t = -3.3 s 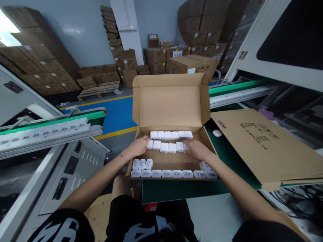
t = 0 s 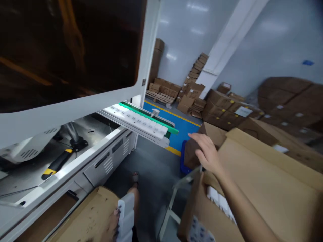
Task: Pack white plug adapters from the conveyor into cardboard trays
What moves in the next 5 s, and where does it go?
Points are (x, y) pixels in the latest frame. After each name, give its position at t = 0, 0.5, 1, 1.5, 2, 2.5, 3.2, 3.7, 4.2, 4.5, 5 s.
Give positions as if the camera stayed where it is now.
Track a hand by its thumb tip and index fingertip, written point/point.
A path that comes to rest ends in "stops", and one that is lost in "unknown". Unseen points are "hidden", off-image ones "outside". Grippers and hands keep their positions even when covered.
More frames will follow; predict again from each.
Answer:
white plug adapter: hidden hidden hidden (232, 220) (235, 225) (235, 225) (228, 218) (229, 219) (230, 220) (230, 220) (225, 217)
white plug adapter: hidden hidden hidden (246, 237) (246, 237) (246, 237) (240, 231) (249, 240) (244, 235) (241, 232) (236, 228)
white plug adapter: hidden hidden outside outside outside outside outside outside outside outside (251, 241)
white plug adapter: (215, 240) (215, 240) (215, 240) (215, 240) (219, 223) (222, 208) (215, 205) (216, 208) (218, 210) (219, 212) (212, 205)
right hand: (196, 149)/(189, 137) outside outside outside outside outside outside outside outside/(261, 229) outside outside

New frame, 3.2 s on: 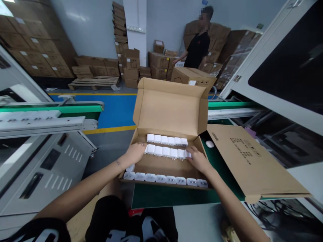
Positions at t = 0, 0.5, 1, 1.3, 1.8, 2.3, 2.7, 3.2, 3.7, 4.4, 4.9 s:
white plug adapter: (160, 179) (160, 179) (160, 179) (160, 179) (160, 179) (162, 174) (163, 166) stops
white plug adapter: (171, 179) (171, 179) (171, 179) (171, 179) (171, 179) (171, 175) (172, 167) stops
white plug adapter: (181, 181) (181, 181) (181, 181) (181, 181) (181, 181) (181, 181) (181, 181) (181, 166) (179, 169) stops
white plug adapter: (150, 177) (150, 177) (150, 177) (150, 177) (150, 177) (150, 177) (150, 177) (152, 177) (152, 164) stops
white plug adapter: (192, 182) (192, 182) (192, 182) (192, 182) (192, 182) (192, 182) (192, 182) (192, 182) (192, 182) (191, 172) (187, 172)
white plug adapter: (140, 177) (140, 177) (140, 177) (140, 177) (140, 177) (140, 177) (140, 177) (140, 177) (140, 177) (144, 173) (144, 164)
left hand: (141, 151)/(143, 149) (158, 155)/(157, 152) (162, 151)/(161, 150) (148, 153)/(147, 149) (150, 163)/(148, 158) (159, 171)/(154, 175) (160, 171)/(160, 168) (153, 178)/(149, 180) (150, 166)/(149, 165) (148, 172)/(144, 173) (143, 171)/(146, 163)
right hand: (189, 158)/(186, 152) (177, 157)/(174, 151) (175, 155)/(168, 141) (189, 157)/(186, 146) (184, 165)/(182, 158) (174, 171)/(174, 175) (180, 174)/(177, 174) (184, 167)/(181, 166) (190, 180)/(186, 177) (189, 176)/(190, 173) (187, 177)/(182, 167)

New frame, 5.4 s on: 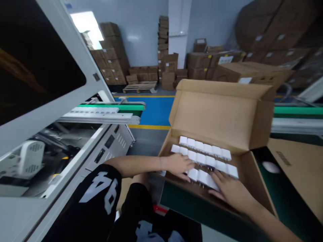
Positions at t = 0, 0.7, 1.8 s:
left hand: (191, 182)/(190, 166) (193, 181)/(194, 166) (88, 104)/(93, 103)
right hand: (210, 186)/(211, 178) (207, 185)/(210, 177) (115, 109)/(120, 108)

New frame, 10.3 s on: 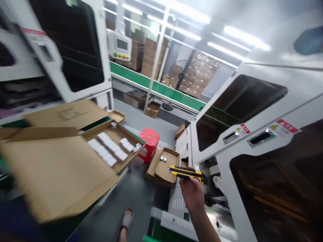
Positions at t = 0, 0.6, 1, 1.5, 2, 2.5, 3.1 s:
yellow and black utility knife: (187, 174) hidden hidden hidden hidden hidden outside

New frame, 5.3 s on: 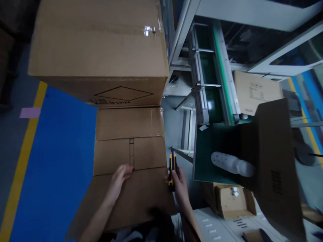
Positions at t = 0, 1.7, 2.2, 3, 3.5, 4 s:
yellow and black utility knife: (173, 169) (114, 162) (84, 182) (94, 155) (93, 156) (87, 152)
large taped cardboard carton: (130, 161) (130, 156) (131, 155) (128, 156) (126, 157) (121, 153)
left hand: (127, 157)/(131, 157) (120, 156)/(115, 157) (84, 173)/(83, 173) (94, 154)/(98, 153) (92, 156)/(95, 154) (87, 155)/(89, 155)
right hand: (174, 169)/(175, 163) (157, 129)/(154, 129) (156, 125)/(154, 126) unknown

